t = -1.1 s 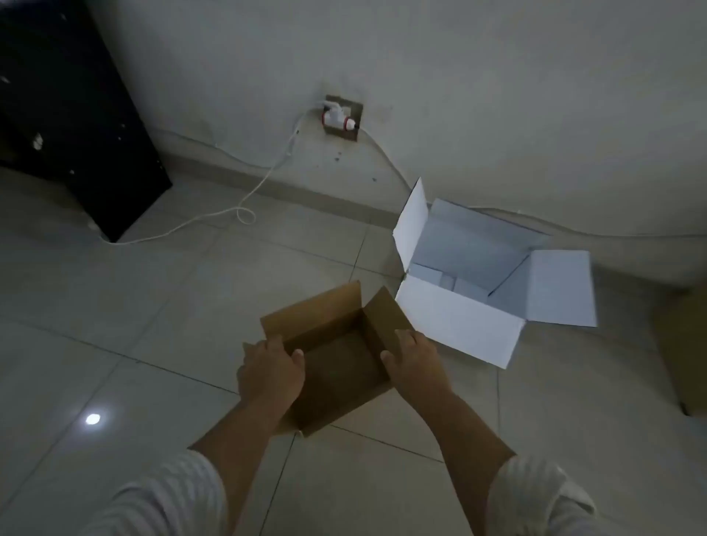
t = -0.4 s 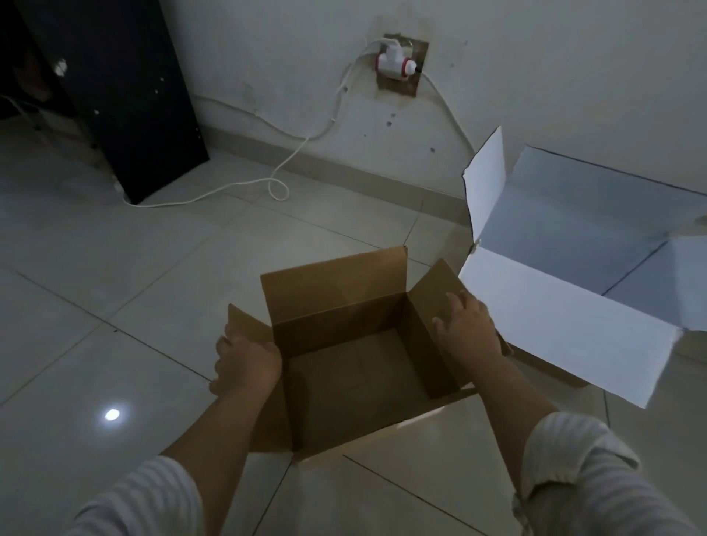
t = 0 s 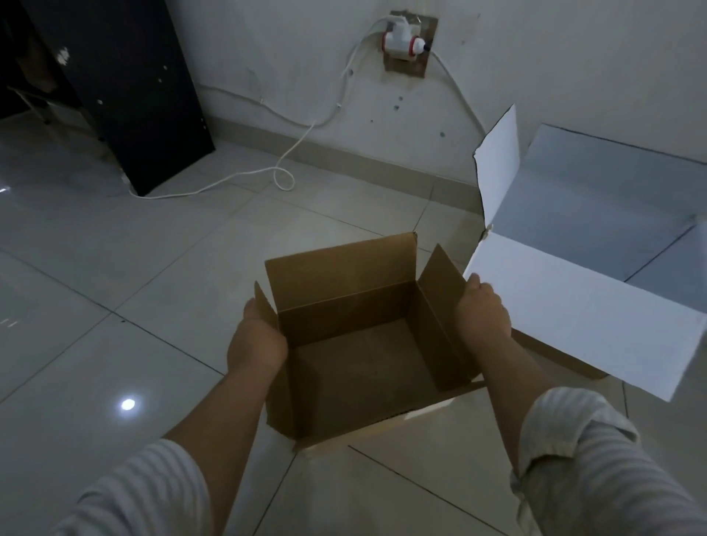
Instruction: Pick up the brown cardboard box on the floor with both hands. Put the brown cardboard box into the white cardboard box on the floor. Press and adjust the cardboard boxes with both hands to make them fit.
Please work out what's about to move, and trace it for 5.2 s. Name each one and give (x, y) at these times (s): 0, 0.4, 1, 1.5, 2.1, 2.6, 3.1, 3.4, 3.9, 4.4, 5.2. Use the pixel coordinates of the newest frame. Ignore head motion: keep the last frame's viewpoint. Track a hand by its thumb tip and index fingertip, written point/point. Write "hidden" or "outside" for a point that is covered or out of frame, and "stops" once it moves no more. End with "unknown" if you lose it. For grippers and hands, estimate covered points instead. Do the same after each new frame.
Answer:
brown cardboard box: (357, 350) (362, 351) (435, 215) hidden outside outside (661, 152) (611, 211) (591, 242) (600, 232) (603, 225)
white cardboard box: (602, 252) (602, 252) (602, 252) (602, 252) (602, 252) (602, 252) (602, 252) (602, 252) (602, 252) (587, 244) (597, 236)
left hand: (270, 331)/(251, 300) (278, 324)/(281, 311) (250, 128)/(258, 139) unknown
right hand: (464, 299)/(472, 280) (467, 315)/(466, 312) (694, 159)/(685, 178) unknown

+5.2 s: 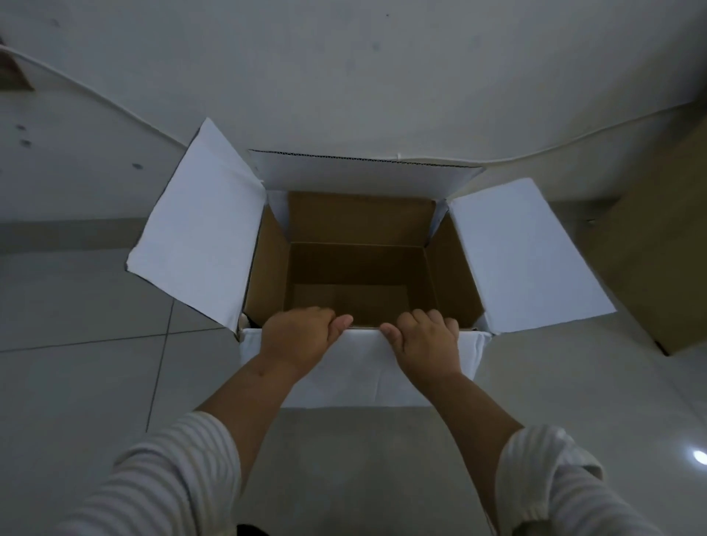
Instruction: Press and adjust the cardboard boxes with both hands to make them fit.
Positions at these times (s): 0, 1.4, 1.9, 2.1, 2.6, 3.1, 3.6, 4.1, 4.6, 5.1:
brown cardboard box: (357, 274) (493, 264) (540, 238) (557, 227) (562, 217) (570, 217) (607, 216) (624, 210) (624, 210) (635, 206)
white cardboard box: (360, 279) (479, 265) (519, 240) (536, 230) (543, 224) (551, 223) (582, 221) (600, 216) (601, 217) (610, 218)
left hand: (350, 318)/(328, 326) (480, 296)/(449, 301) (529, 267)/(503, 270) (547, 257)/(521, 262) (558, 250)/(536, 250) (569, 250)/(549, 249) (603, 245)/(582, 245) (620, 238)/(598, 239) (618, 236)/(595, 236) (626, 230)/(604, 230)
right hand: (385, 319)/(399, 336) (511, 300)/(511, 294) (559, 271)/(563, 271) (575, 262)/(579, 262) (586, 256)/(591, 252) (590, 257)/(593, 249) (623, 249)/(624, 241) (638, 243)/(642, 236) (637, 241)/(638, 233) (645, 230)/(636, 222)

